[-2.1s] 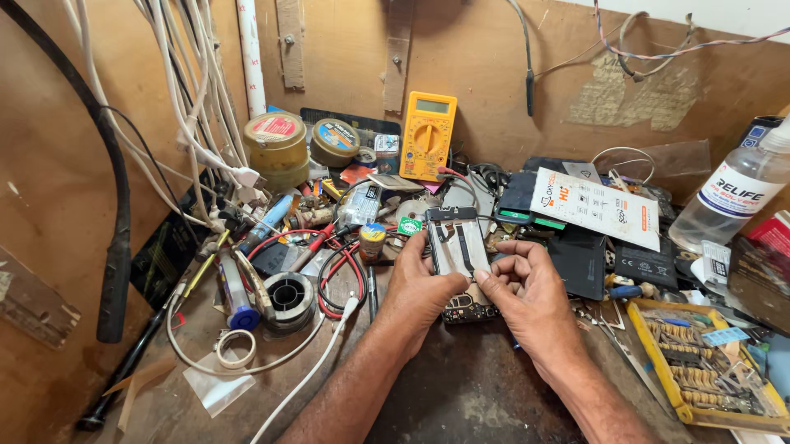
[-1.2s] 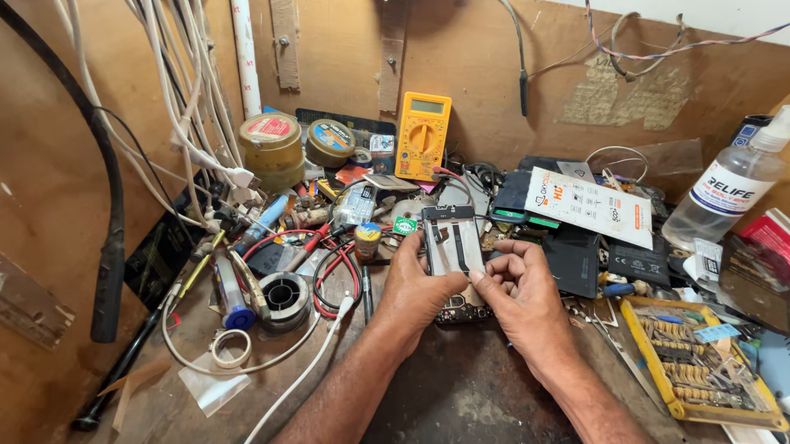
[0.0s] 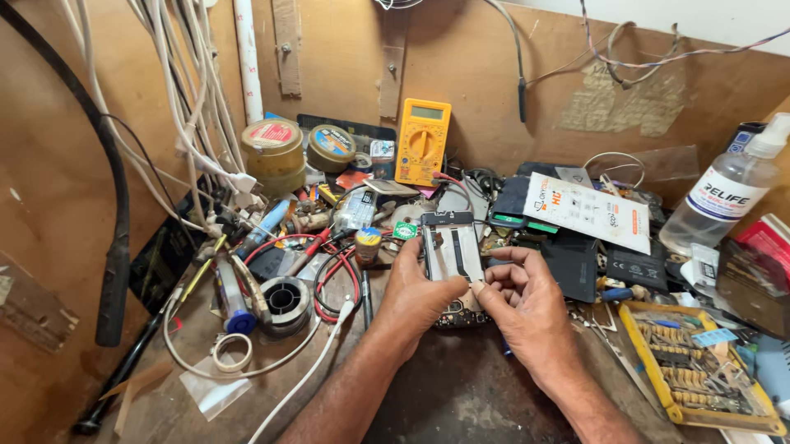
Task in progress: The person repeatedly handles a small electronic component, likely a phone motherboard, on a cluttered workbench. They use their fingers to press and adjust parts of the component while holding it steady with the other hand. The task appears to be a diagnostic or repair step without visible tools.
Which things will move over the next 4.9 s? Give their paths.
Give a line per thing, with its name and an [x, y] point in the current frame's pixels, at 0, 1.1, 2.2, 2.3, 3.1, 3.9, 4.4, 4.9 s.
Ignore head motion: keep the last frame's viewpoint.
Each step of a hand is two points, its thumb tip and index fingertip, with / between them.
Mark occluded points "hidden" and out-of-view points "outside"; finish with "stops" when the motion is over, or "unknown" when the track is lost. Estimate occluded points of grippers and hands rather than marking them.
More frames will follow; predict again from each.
opened smartphone with exposed circuit board: [456, 269] [439, 258] [469, 251] [472, 254] [460, 286] [458, 290] stops
left hand: [462, 280]/[433, 237] [440, 262]/[429, 236] [384, 202]/[453, 221] [394, 202]/[451, 225] [448, 275]/[442, 246] [454, 268]/[451, 248] stops
right hand: [477, 286]/[490, 256] [449, 322]/[460, 274] [510, 269]/[523, 248] [518, 264]/[529, 244] [487, 257]/[491, 240] [482, 256]/[484, 240] [485, 258]/[476, 242] [486, 267]/[471, 256]

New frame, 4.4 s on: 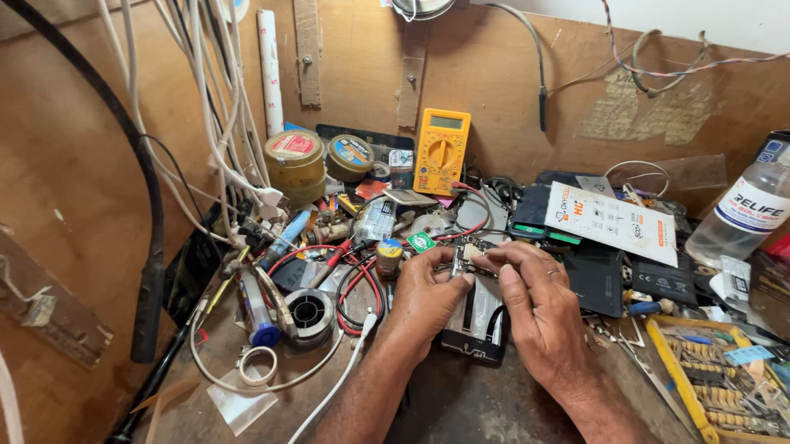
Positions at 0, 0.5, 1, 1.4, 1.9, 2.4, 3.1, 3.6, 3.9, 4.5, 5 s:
right hand: [507, 270]/[496, 253] [508, 279]/[491, 267] [518, 273]/[502, 264] [502, 281]/[489, 268] [498, 284]/[486, 268] [479, 297]/[474, 272] [478, 303]/[474, 269] [473, 309]/[470, 272] [473, 311]/[469, 271] [502, 293]/[497, 264] [488, 299]/[478, 269]

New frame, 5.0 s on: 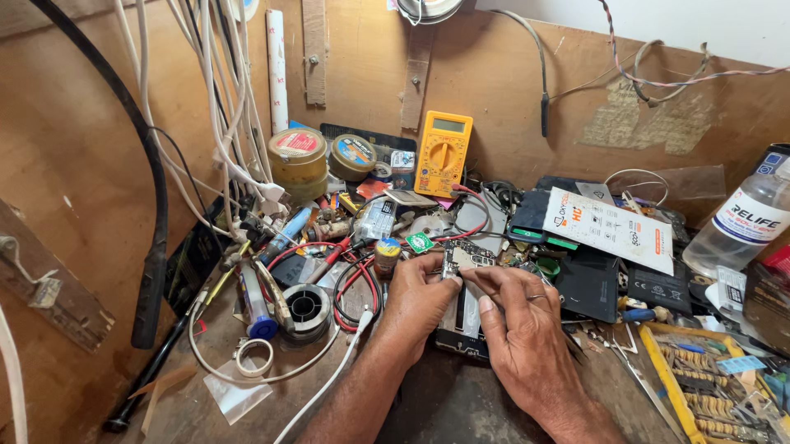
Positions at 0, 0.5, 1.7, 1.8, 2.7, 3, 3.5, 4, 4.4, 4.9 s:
right hand: [484, 300]/[475, 270] [479, 309]/[471, 270] [503, 290]/[494, 270] [497, 294]/[487, 273] [498, 298]/[488, 278] [494, 301]/[480, 279] [489, 301]/[479, 277] [484, 303]/[476, 274] [510, 274]/[508, 261] [490, 293]/[489, 276]

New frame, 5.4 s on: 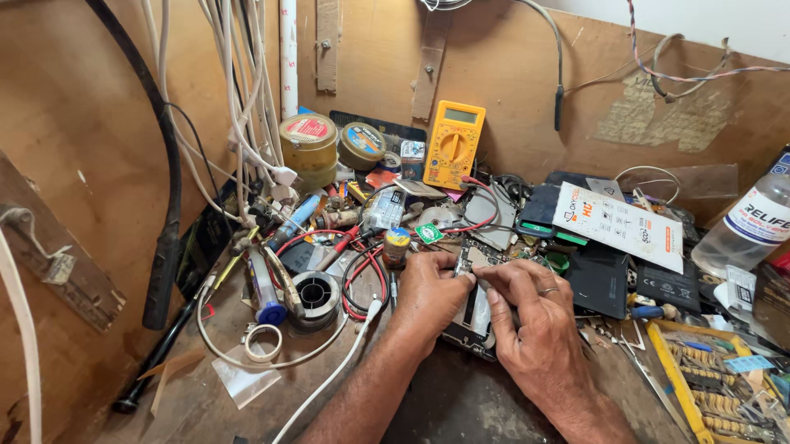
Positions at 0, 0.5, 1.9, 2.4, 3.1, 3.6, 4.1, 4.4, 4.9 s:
opened smartphone with exposed circuit board: [476, 297] [474, 300] [509, 274] [466, 269] [477, 272] [476, 274] stops
left hand: [472, 277]/[471, 266] [469, 280]/[469, 273] [452, 228]/[480, 234] [466, 261]/[451, 247] [482, 291]/[470, 246] [482, 292]/[471, 248] [484, 298]/[475, 253] stops
right hand: [491, 293]/[487, 271] [483, 303]/[478, 279] [553, 272]/[553, 268] [515, 272]/[505, 267] [506, 282]/[503, 280] [501, 286]/[502, 285] [502, 293]/[505, 288] stops

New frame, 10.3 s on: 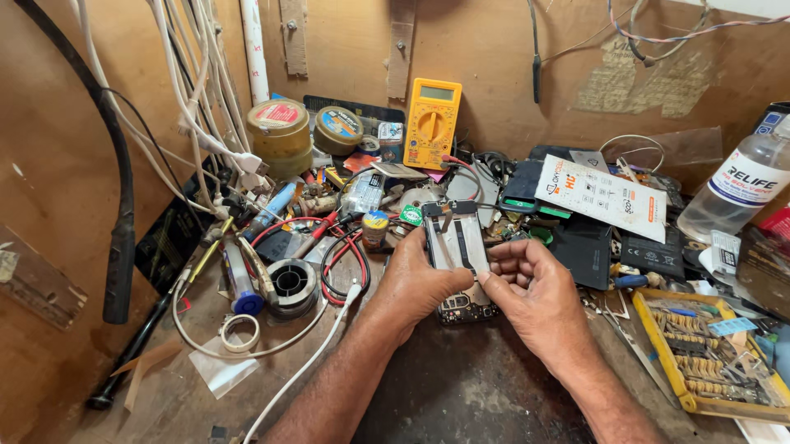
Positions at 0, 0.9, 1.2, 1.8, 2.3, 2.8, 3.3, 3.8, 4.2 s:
left hand: [470, 274]/[460, 236] [468, 274]/[456, 238] [461, 274]/[457, 238] [464, 282]/[457, 239] [464, 283]/[460, 240] [465, 274]/[457, 233] [457, 262]/[446, 218] [456, 260]/[450, 216] [456, 264]/[437, 220]
right hand: [483, 273]/[490, 258] [480, 279]/[481, 260] [485, 271]/[483, 252] [479, 275]/[483, 259] [479, 277]/[487, 264] [506, 255]/[505, 244] [489, 268]/[494, 250] [483, 277]/[484, 255] [473, 272]/[480, 238]

